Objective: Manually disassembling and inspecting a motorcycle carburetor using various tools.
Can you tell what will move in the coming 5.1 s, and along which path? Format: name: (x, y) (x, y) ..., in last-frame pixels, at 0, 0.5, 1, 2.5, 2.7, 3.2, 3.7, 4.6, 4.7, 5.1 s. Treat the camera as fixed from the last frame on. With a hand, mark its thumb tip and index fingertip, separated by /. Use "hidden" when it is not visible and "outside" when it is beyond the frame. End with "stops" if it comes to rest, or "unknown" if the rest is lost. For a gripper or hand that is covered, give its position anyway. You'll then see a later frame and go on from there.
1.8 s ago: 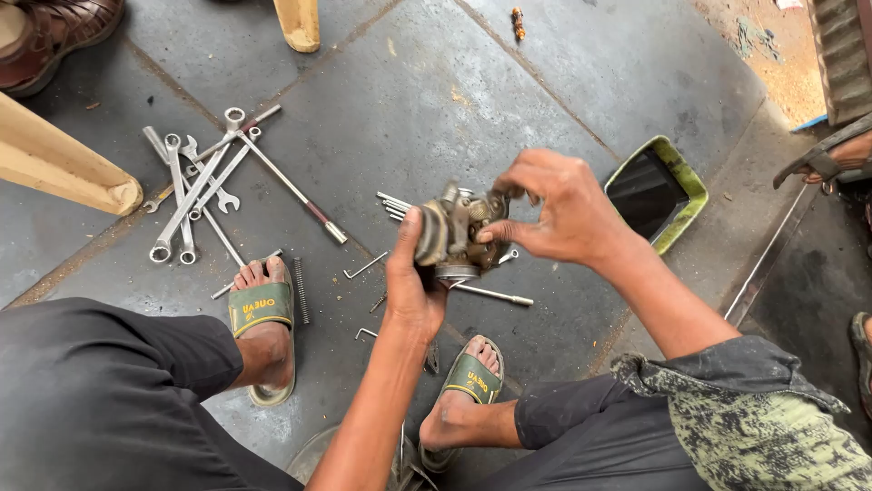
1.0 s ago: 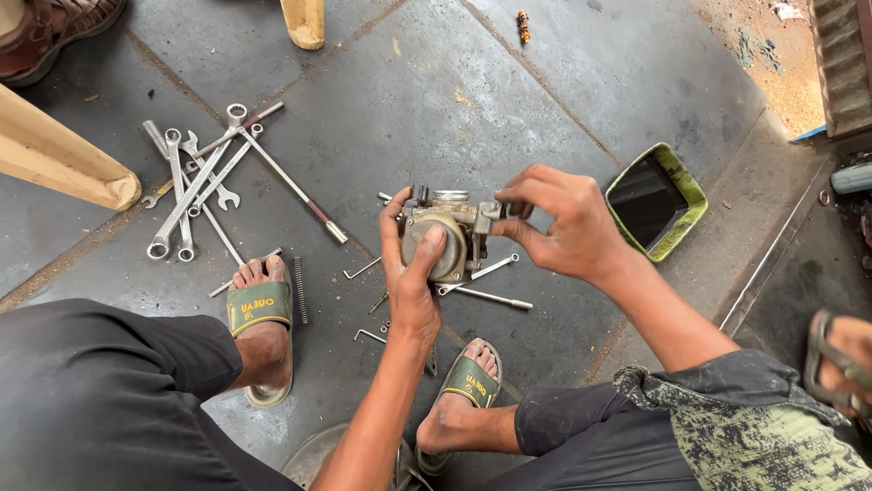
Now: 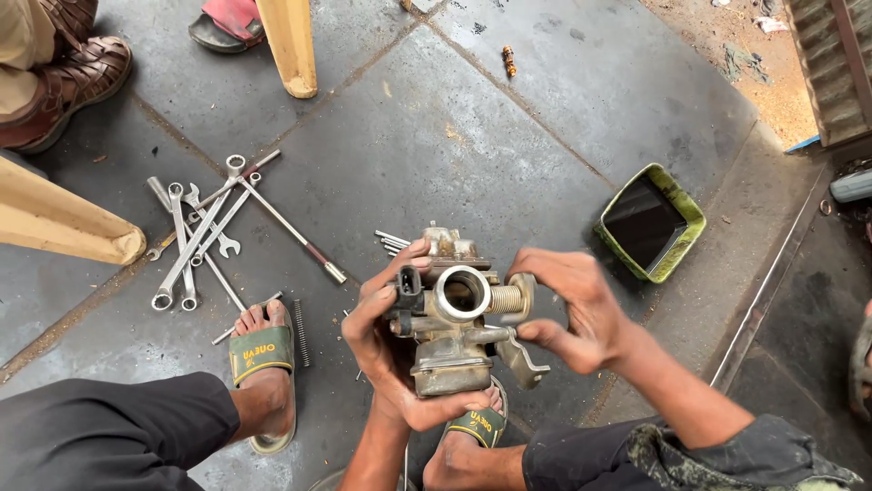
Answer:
metal carburetor: (456, 314) (438, 291) (437, 295) (444, 295) (442, 294) (430, 287) (431, 293) (446, 294) (447, 291) (458, 295)
left hand: (492, 401)/(393, 298) (352, 325)/(381, 231) (397, 327)/(404, 267) (418, 343)/(411, 281) (412, 339)/(409, 276) (371, 267)/(392, 245) (378, 258)/(417, 242) (372, 258)/(442, 254) (361, 254)/(442, 251) (440, 286)/(438, 242)
right hand: (522, 334)/(518, 292) (493, 323)/(497, 268) (493, 347)/(510, 289) (513, 278)/(518, 317) (509, 274)/(504, 317) (502, 291)/(494, 240) (459, 290)/(471, 248) (483, 263)/(445, 229) (481, 246)/(450, 234) (477, 262)/(468, 241)

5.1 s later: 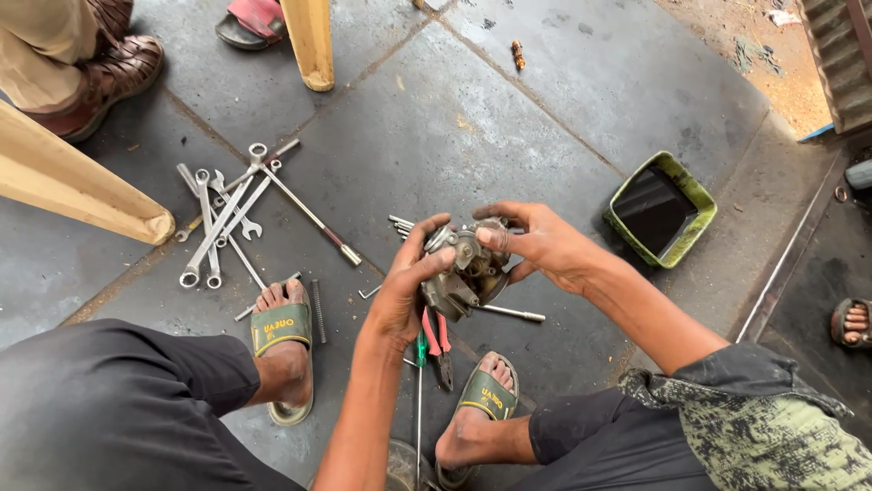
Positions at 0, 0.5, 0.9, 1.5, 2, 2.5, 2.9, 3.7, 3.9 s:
metal carburetor: (466, 267) (475, 272) (471, 273) (468, 272) (453, 217) (415, 181) (417, 184) (447, 193) (440, 191)
left hand: (448, 256)/(447, 219) (458, 276)/(465, 232) (458, 277)/(462, 234) (455, 273)/(459, 232) (466, 220)/(454, 174) (422, 192)/(421, 144) (426, 201)/(424, 148) (460, 212)/(461, 156) (452, 212)/(456, 156)
right hand: (483, 234)/(476, 218) (476, 245)/(478, 224) (475, 249)/(475, 226) (474, 248)/(471, 221) (479, 194)/(470, 169) (437, 296)/(416, 283) (431, 325)/(415, 311) (434, 341)/(438, 331) (432, 344)/(436, 334)

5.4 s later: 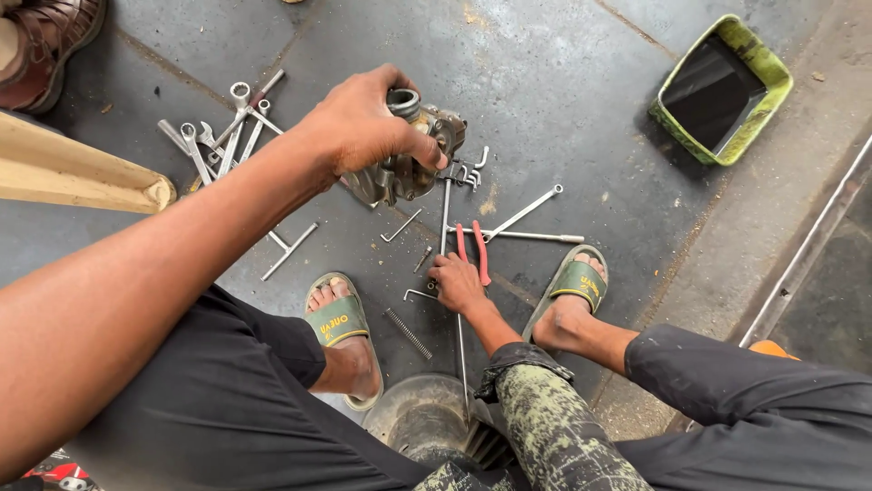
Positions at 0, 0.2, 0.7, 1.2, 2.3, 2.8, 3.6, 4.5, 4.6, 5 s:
metal carburetor: (403, 147) (405, 148) (400, 150) (409, 155) (440, 165) (452, 177) (454, 164) (446, 156) stops
small metal nut: (431, 286) (431, 286) (431, 286) (430, 289) (503, 140) (504, 148) (499, 131) (490, 118) stops
left hand: (430, 168)/(409, 100) (430, 167)/(407, 99) (426, 170)/(402, 105) (434, 175)/(413, 106) (478, 172)/(456, 117) (481, 105)/(480, 136) (475, 86)/(474, 115) (462, 79)/(464, 110) (462, 78)/(466, 111) (464, 76)/(459, 103)
right hand: (445, 284)/(432, 278) (442, 280)/(434, 278) (438, 283)/(433, 277) (432, 293)/(425, 280) (506, 146)/(498, 129) (515, 160)/(507, 145) (509, 139)/(502, 126) (505, 132)/(499, 112) (501, 134)/(500, 113) (489, 138)/(512, 115)

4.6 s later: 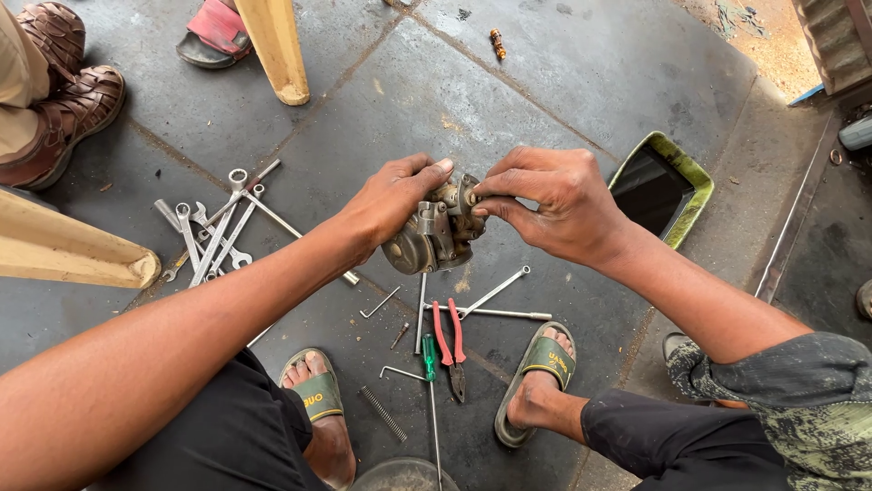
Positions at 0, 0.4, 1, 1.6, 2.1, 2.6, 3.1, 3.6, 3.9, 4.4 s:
metal carburetor: (432, 225) (433, 225) (432, 221) (435, 216) (429, 196) (431, 202) (412, 205) (350, 205) (362, 197) (359, 202)
left hand: (447, 164)/(449, 188) (449, 163)/(443, 182) (448, 164)/(438, 176) (451, 163)/(435, 161) (440, 150)/(422, 145) (445, 156)/(425, 147) (419, 158)/(403, 153) (346, 156)/(335, 156) (351, 146)/(343, 149) (352, 151)/(342, 152)
right hand: (480, 211)/(480, 195) (471, 214)/(489, 197) (486, 218)/(481, 199) (481, 210)/(493, 197) (472, 189)/(485, 205) (475, 209)/(483, 197) (453, 186)/(478, 187) (359, 230)/(359, 206) (344, 233)/(339, 212) (395, 263)/(389, 243)

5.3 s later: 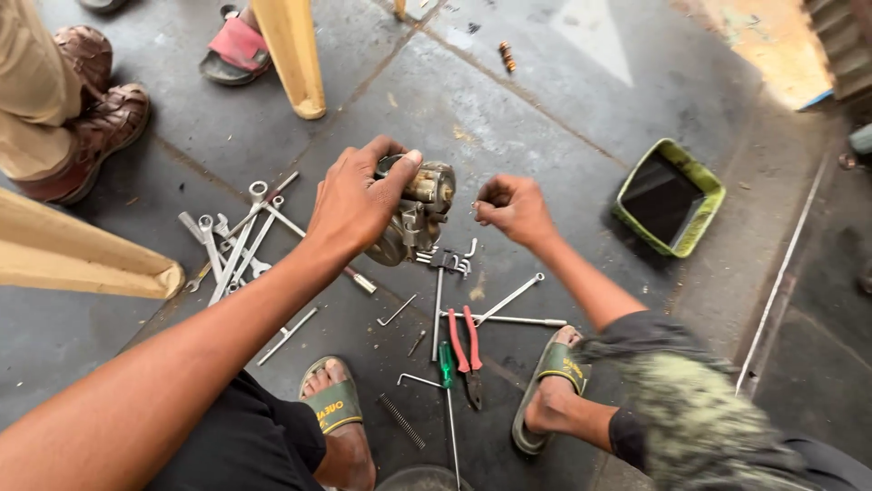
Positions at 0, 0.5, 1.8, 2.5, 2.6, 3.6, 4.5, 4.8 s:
metal carburetor: (413, 209) (456, 217) (464, 223) (465, 224) (466, 224) (473, 228) (479, 223) (479, 222)
small metal nut: (477, 209) (535, 236) (532, 231) (538, 204) (538, 206) (532, 213) stops
left hand: (414, 159)/(402, 158) (467, 168)/(451, 163) (477, 178)/(460, 174) (481, 178)/(464, 175) (482, 178)/(465, 177) (491, 177)/(473, 181) (500, 171)/(480, 173) (501, 175)/(482, 173)
right hand: (477, 205)/(479, 203) (548, 237)/(533, 228) (545, 231)/(533, 229) (542, 219)/(526, 196) (543, 218)/(527, 196) (532, 218)/(535, 207) stops

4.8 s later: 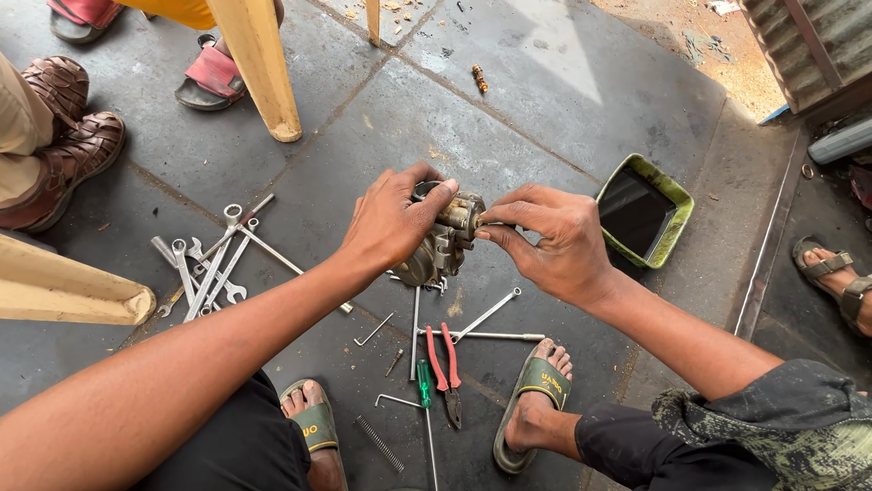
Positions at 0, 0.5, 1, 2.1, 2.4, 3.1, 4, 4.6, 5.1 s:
metal carburetor: (437, 233) (437, 235) (438, 235) (435, 224) (432, 233) (437, 223) (435, 233) (460, 216) (447, 215)
right hand: (481, 234)/(486, 219) (482, 224)/(492, 222) (482, 248)/(495, 240) (477, 223)/(480, 251) (481, 238)/(491, 230) (475, 226)/(491, 234) (482, 208)/(496, 204) (452, 253)/(473, 204) (442, 252)/(465, 212)

